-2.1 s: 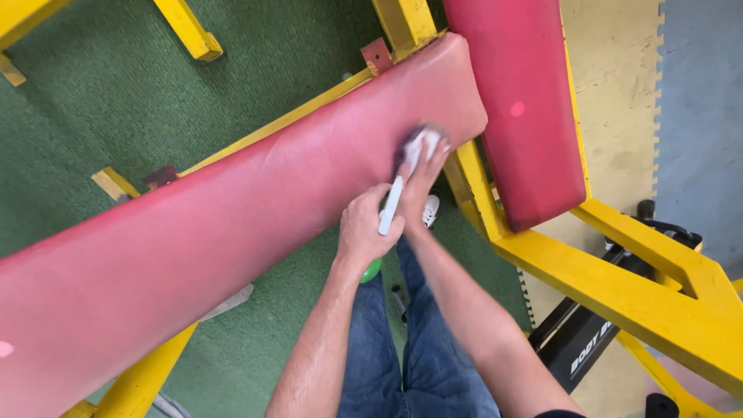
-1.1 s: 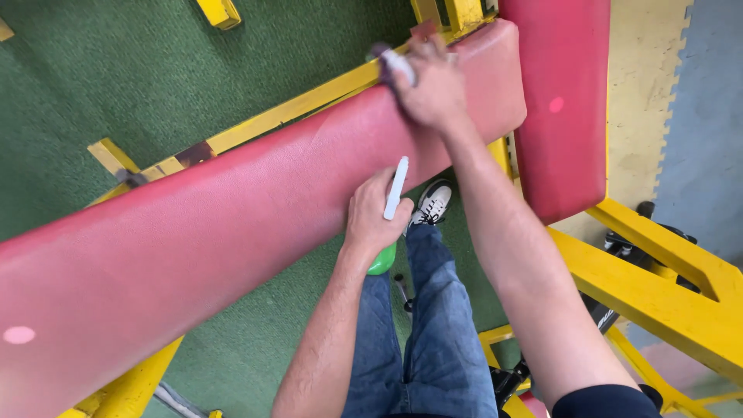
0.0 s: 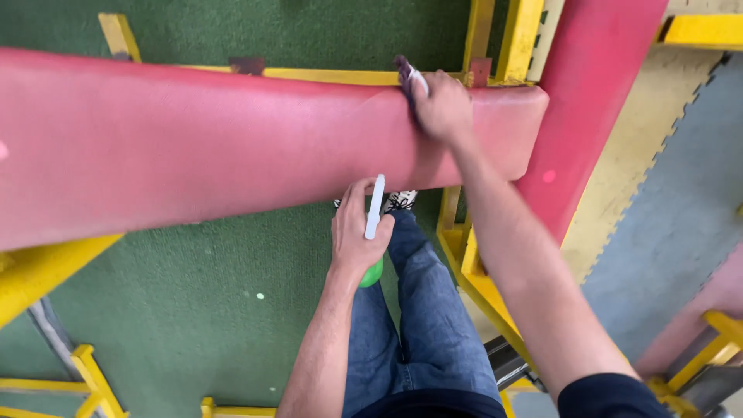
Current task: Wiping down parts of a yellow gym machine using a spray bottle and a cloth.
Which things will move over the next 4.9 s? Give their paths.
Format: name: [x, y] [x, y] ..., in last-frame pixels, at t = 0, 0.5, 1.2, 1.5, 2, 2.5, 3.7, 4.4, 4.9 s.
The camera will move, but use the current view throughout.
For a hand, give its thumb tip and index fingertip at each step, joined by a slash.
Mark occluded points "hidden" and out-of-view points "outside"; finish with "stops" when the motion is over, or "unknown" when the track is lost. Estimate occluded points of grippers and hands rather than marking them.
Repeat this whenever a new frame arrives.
green spray bottle with white nozzle: [371, 235] [353, 235] [332, 236] [320, 254] [279, 281] [271, 286] [239, 316] [220, 389] [183, 411]
purple and white cloth: [412, 84] [407, 141] [419, 91] [394, 135] [306, 86] [282, 139] [263, 201] [260, 206] [207, 287]
left hand: [380, 216]/[373, 179] [361, 216]/[350, 185] [345, 218]/[346, 202] [325, 237]/[312, 203] [284, 266]/[276, 232] [276, 269]/[271, 243] [238, 290]/[225, 270] [206, 362]/[193, 338] [173, 388]/[164, 372]
right hand: [416, 82]/[420, 82] [402, 157]/[414, 123] [420, 89]/[434, 63] [392, 145]/[405, 115] [305, 87]/[314, 68] [293, 148]/[279, 116] [286, 228]/[260, 196] [259, 197]/[260, 201] [215, 302]/[205, 269]

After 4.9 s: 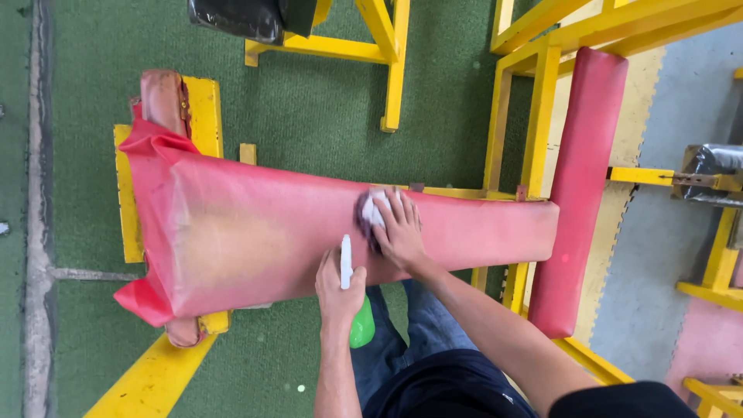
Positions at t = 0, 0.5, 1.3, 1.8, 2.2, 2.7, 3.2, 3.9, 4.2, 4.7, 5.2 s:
green spray bottle with white nozzle: [354, 294] [326, 274] [270, 238] [234, 217] [225, 212] [226, 210] [234, 214] [242, 220] [244, 222] [251, 222] [250, 216]
purple and white cloth: [374, 214] [346, 209] [266, 149] [225, 140] [249, 163] [185, 137] [195, 155] [210, 145] [310, 185] [318, 179] [259, 148]
left hand: [356, 268]/[348, 257] [330, 248]/[322, 236] [268, 221]/[263, 211] [233, 199]/[223, 187] [223, 193]/[212, 180] [223, 196]/[214, 184] [230, 198]/[218, 188] [241, 206]/[228, 196] [241, 207]/[230, 196] [251, 208]/[241, 196] [248, 203]/[237, 192]
right hand: [376, 227]/[378, 199] [350, 222]/[345, 194] [268, 148]/[265, 126] [235, 156]/[218, 136] [257, 186]/[237, 167] [191, 151]/[177, 137] [214, 166]/[178, 160] [224, 164]/[208, 157] [315, 181]/[305, 179] [335, 187]/[308, 186] [276, 162]/[252, 140]

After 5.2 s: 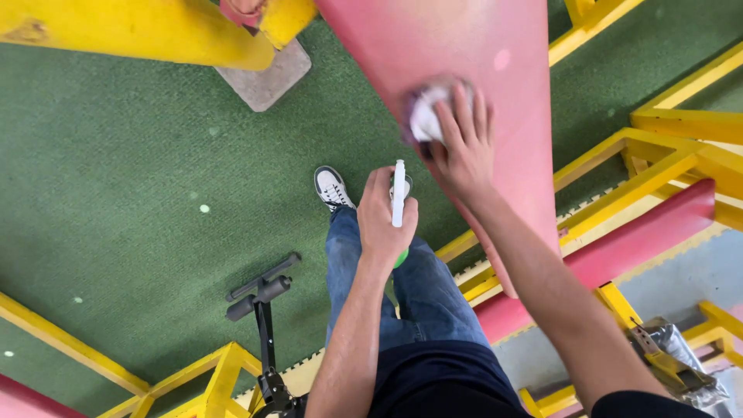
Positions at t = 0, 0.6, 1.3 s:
green spray bottle with white nozzle: [398, 216] [320, 206] [221, 214]
purple and white cloth: [432, 114] [353, 95] [252, 109]
left hand: [405, 198]/[398, 172] [325, 187]/[314, 158] [225, 193]/[208, 163]
right hand: [432, 142]/[440, 104] [368, 119]/[349, 85] [273, 124]/[251, 84]

